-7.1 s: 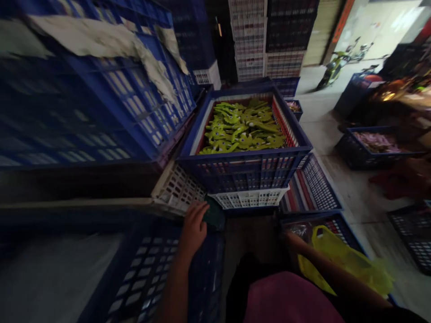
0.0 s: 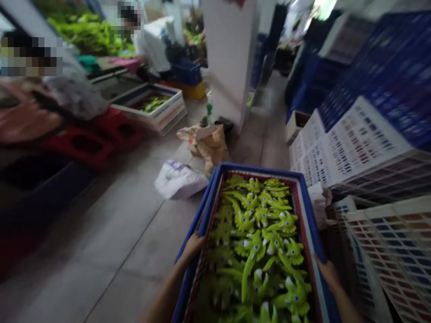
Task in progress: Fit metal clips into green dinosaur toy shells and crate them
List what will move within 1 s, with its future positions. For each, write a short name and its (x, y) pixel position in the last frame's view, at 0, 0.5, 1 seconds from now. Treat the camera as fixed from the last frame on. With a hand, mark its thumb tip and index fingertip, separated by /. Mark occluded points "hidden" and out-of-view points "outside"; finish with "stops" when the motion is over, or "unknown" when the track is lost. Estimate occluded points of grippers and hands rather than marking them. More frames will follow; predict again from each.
blue crate of green dinosaur toy shells: (255, 249) (245, 241) (230, 219)
left hand: (209, 232)/(208, 231) (208, 222)/(205, 221) (192, 204)/(188, 205)

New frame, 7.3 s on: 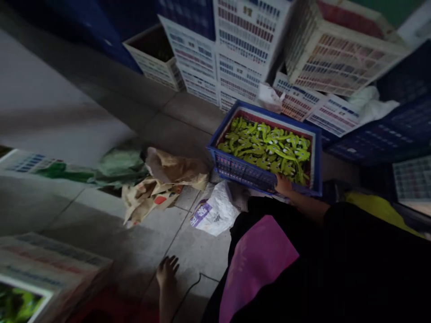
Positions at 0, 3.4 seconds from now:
left hand: (171, 248)/(174, 248) (298, 188)/(297, 197)
right hand: (274, 183)/(276, 177) (276, 122)/(276, 121)

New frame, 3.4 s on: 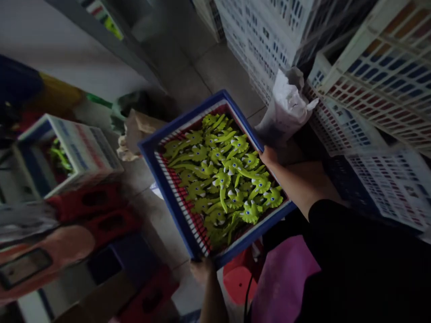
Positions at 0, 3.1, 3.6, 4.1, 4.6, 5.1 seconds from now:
blue crate of green dinosaur toy shells: (217, 178) hidden (230, 157) (224, 165) (229, 180) (215, 184)

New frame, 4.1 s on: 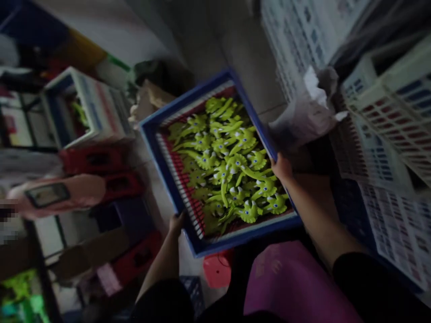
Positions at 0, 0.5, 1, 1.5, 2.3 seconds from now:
blue crate of green dinosaur toy shells: (222, 163) (224, 180) (209, 182) (209, 183) (208, 162)
left hand: (190, 210)/(187, 213) (185, 207)/(186, 209) (181, 213)/(185, 207) (183, 213)/(186, 211) (194, 230)/(191, 230)
right hand: (272, 159)/(276, 157) (271, 159)/(282, 154) (243, 167)/(257, 154) (257, 171)/(261, 167) (288, 190)/(298, 182)

